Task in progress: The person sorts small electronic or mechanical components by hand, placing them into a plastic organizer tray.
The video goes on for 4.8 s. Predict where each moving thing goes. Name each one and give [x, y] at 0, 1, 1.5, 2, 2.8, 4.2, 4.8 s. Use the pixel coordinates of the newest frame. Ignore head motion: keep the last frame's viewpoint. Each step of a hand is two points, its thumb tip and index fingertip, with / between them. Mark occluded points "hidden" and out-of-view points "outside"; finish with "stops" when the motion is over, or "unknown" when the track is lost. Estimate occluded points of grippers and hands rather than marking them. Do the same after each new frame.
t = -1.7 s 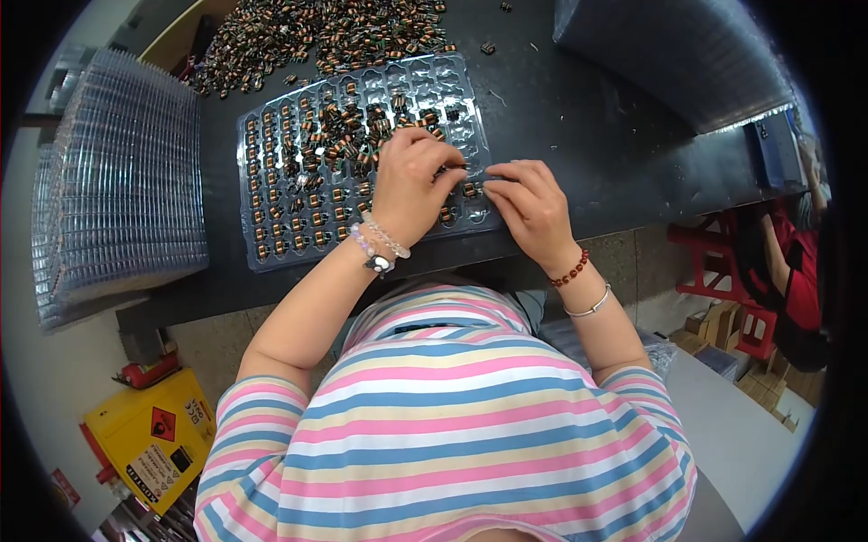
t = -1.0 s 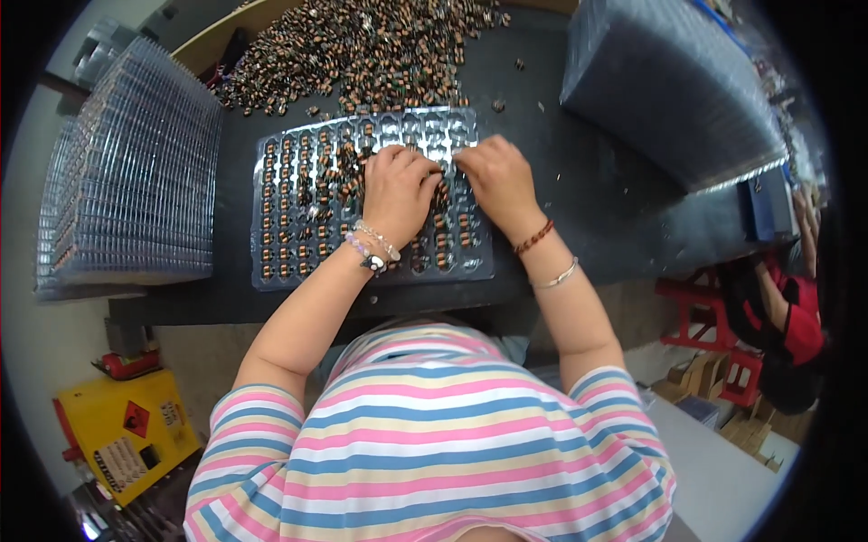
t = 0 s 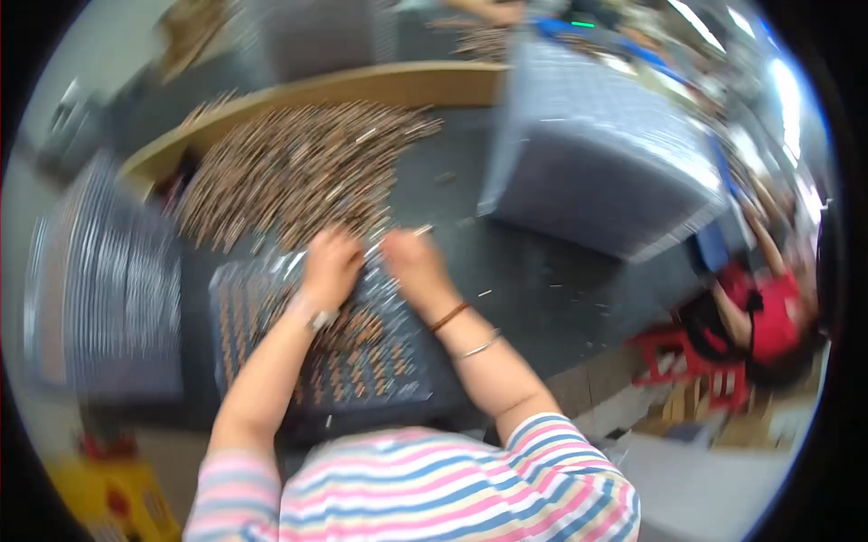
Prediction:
left hand: [356, 257]/[356, 251] [214, 287]/[214, 280] [264, 300]/[263, 291] [282, 319]/[284, 315] [276, 274]/[276, 268] [257, 294]/[254, 287] [260, 287]/[259, 276]
right hand: [385, 251]/[386, 253] [331, 273]/[334, 273] [301, 321]/[295, 308] [305, 348]/[300, 336] [312, 336]/[303, 325] [296, 272]/[302, 268] [293, 309]/[292, 298]

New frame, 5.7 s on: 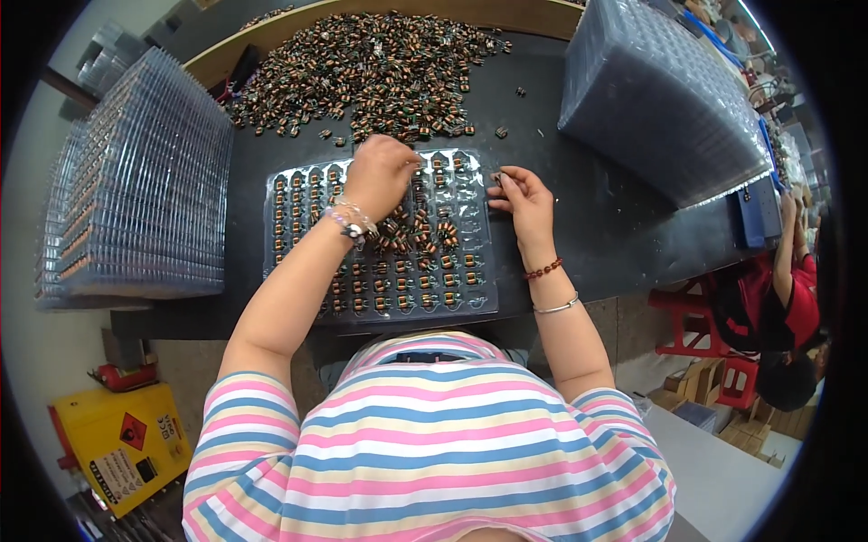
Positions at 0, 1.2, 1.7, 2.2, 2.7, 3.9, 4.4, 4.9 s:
small copper-wound inductor: [496, 178] [466, 176] [458, 174] [460, 171] hidden hidden hidden hidden
small copper-wound inductor: hidden hidden hidden hidden [454, 200] [484, 181] [478, 177] [464, 184]
left hand: [414, 170]/[416, 166] [390, 175]/[387, 172] [395, 186]/[396, 181] [395, 182]/[400, 176] [394, 196]/[396, 187] [414, 200]/[419, 191] [420, 196]/[423, 195] [422, 221]/[421, 211]
right hand: [504, 175]/[499, 166] [468, 179]/[470, 172] [465, 179]/[464, 176] [475, 185]/[466, 177] [461, 207]/[458, 190] [489, 179]/[487, 167] [483, 181]/[482, 171] [465, 192]/[468, 185]

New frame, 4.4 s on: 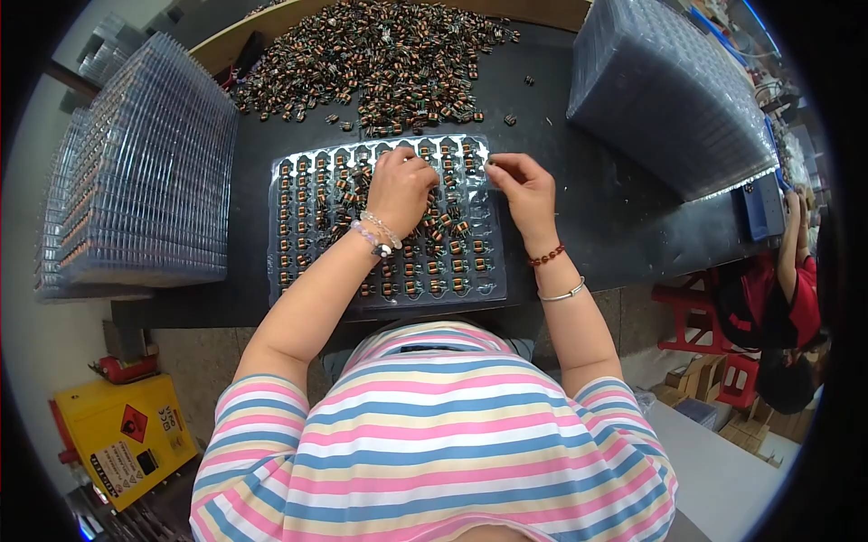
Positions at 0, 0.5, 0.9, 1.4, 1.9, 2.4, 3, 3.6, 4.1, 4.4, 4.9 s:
small copper-wound inductor: [488, 164] [473, 170] [473, 172] [472, 175] [472, 178] [472, 178] hidden hidden hidden hidden hidden
small copper-wound inductor: hidden hidden hidden hidden [445, 219] [440, 195] hidden hidden hidden hidden hidden
left hand: [429, 182]/[432, 181] [430, 206]/[430, 197] [432, 189]/[429, 181] [466, 186]/[464, 180] [437, 223]/[435, 213] [436, 205]/[445, 191] [479, 226]/[474, 218] [430, 227]/[433, 213] [421, 207]/[422, 194] [410, 201]/[407, 194] [407, 198]/[405, 188]
right hand: [493, 168]/[492, 158] [474, 178]/[477, 171] [468, 195]/[467, 187] [466, 240]/[465, 231] [474, 241]/[461, 229] [501, 228]/[483, 212] [516, 240]/[507, 226] [460, 212]/[454, 204] [467, 213]/[459, 199] [481, 224]/[463, 209] [467, 202]/[463, 193]

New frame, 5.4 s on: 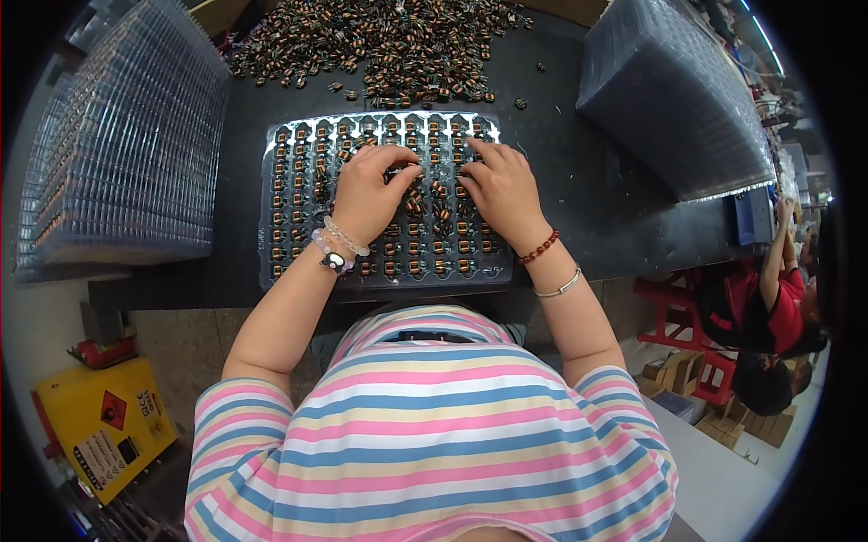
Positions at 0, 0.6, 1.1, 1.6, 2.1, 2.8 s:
right hand: [466, 179]/[470, 170] [468, 172]/[469, 166] [446, 177]/[438, 167] [471, 183]/[444, 169] [458, 184]/[442, 173] [456, 191]/[452, 173]

